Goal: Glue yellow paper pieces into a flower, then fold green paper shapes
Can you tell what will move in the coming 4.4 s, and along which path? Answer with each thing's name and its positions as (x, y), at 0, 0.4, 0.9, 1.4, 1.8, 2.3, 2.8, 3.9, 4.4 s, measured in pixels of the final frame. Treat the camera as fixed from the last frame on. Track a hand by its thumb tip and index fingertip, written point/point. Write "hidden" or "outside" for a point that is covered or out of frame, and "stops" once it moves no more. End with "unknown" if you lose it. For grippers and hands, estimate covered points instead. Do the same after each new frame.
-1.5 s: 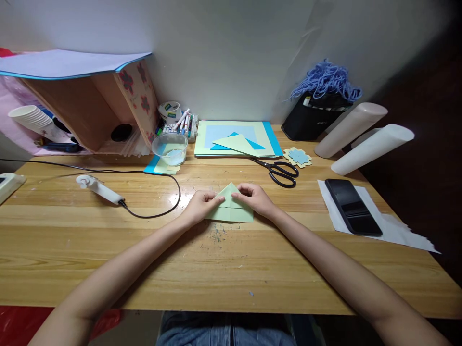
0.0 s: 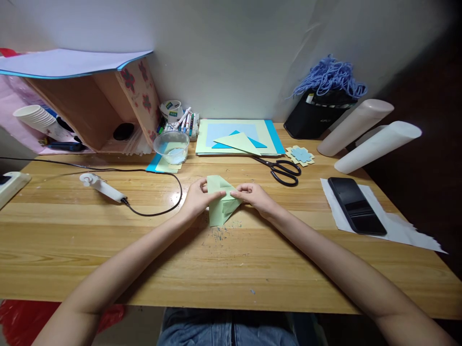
light green folded paper: (221, 201) (221, 200) (219, 193) (220, 189) (228, 189) (228, 200) (224, 189) (228, 192) (228, 189)
left hand: (228, 194)/(221, 184) (228, 196)/(222, 184) (222, 186)/(220, 184) (222, 189)/(217, 181) (222, 195)/(233, 185) (225, 192)/(229, 193) (224, 189)/(217, 174) (223, 205)/(229, 203) (223, 194)/(219, 200)
right hand: (232, 193)/(235, 198) (233, 192)/(232, 196) (233, 193)/(230, 195) (233, 193)/(230, 189) (240, 186)/(233, 182) (234, 193)/(234, 191) (240, 183)/(240, 181) (239, 202)/(238, 204) (237, 191)/(241, 194)

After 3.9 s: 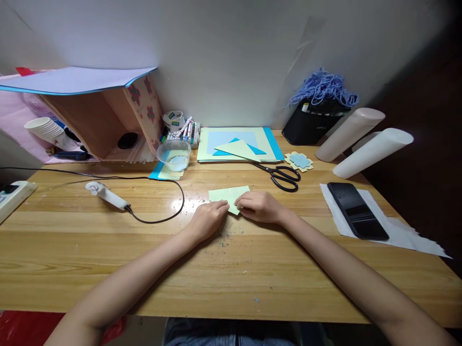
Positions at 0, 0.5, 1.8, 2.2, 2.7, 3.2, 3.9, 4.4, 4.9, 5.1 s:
light green folded paper: (230, 198) (229, 195) (229, 194) (230, 193) (229, 194) (229, 194) (232, 194) (231, 195) (233, 207) (232, 207)
left hand: (225, 211)/(230, 209) (224, 201)/(221, 206) (222, 199)/(217, 203) (223, 200)/(232, 194) (219, 202)/(232, 194) (216, 204)/(233, 195) (225, 203)/(232, 196) (225, 205)/(232, 196) (227, 200)/(228, 204) (227, 198)/(228, 204)
right hand: (241, 208)/(239, 210) (238, 197)/(242, 200) (237, 195)/(246, 199) (238, 201)/(232, 201) (238, 207)/(225, 204) (238, 205)/(231, 207) (249, 199)/(244, 205) (242, 203)/(236, 202) (239, 196)/(240, 201) (239, 194)/(239, 199)

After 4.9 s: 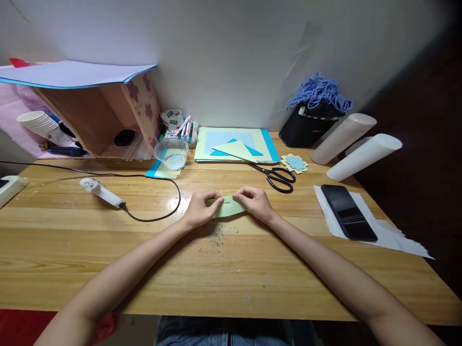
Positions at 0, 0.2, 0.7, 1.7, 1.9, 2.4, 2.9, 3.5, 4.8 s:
right hand: (235, 196)/(235, 201) (235, 194)/(235, 199) (234, 200)/(230, 199) (231, 201)/(234, 200) (230, 200)/(233, 199) (229, 204)/(231, 203) (228, 205)/(231, 205) (229, 204)/(233, 205) (231, 198)/(231, 198)

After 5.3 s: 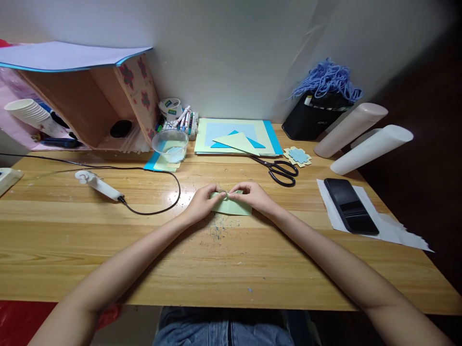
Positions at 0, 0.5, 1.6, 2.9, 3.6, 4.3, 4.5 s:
light green folded paper: (230, 204) (230, 202) (225, 208) (214, 199) (217, 200) stops
left hand: (225, 194)/(224, 198) (229, 197)/(222, 199) (223, 196)/(223, 181) (224, 196)/(221, 183) stops

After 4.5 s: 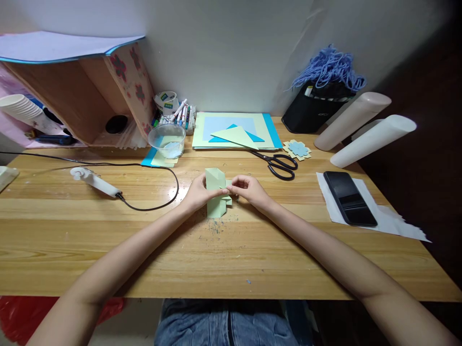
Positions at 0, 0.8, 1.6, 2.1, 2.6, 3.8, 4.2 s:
left hand: (228, 192)/(220, 181) (226, 190)/(220, 181) (225, 190)/(221, 182) (225, 191)/(222, 181) (223, 189)/(223, 180) (220, 183)/(218, 179) (220, 183)/(224, 188)

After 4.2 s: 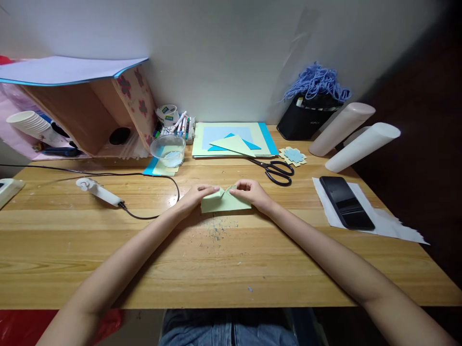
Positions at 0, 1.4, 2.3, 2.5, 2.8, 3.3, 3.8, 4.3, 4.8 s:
light green folded paper: (225, 200) (226, 212) (227, 208) (227, 210) (226, 213) (226, 214) (226, 211) (223, 201) (227, 203)
left hand: (220, 191)/(224, 195) (226, 203)/(225, 204) (227, 198)/(224, 202) (227, 200)/(224, 203) (227, 202)/(223, 205) (227, 204)/(224, 206) (227, 200)/(223, 202) (220, 190)/(218, 194) (224, 194)/(222, 198)
right hand: (231, 193)/(235, 194) (232, 203)/(233, 205) (233, 196)/(234, 199) (234, 198)/(232, 200) (234, 202)/(231, 203) (231, 203)/(231, 204) (229, 202)/(233, 204) (229, 196)/(234, 198) (227, 195)/(230, 196)

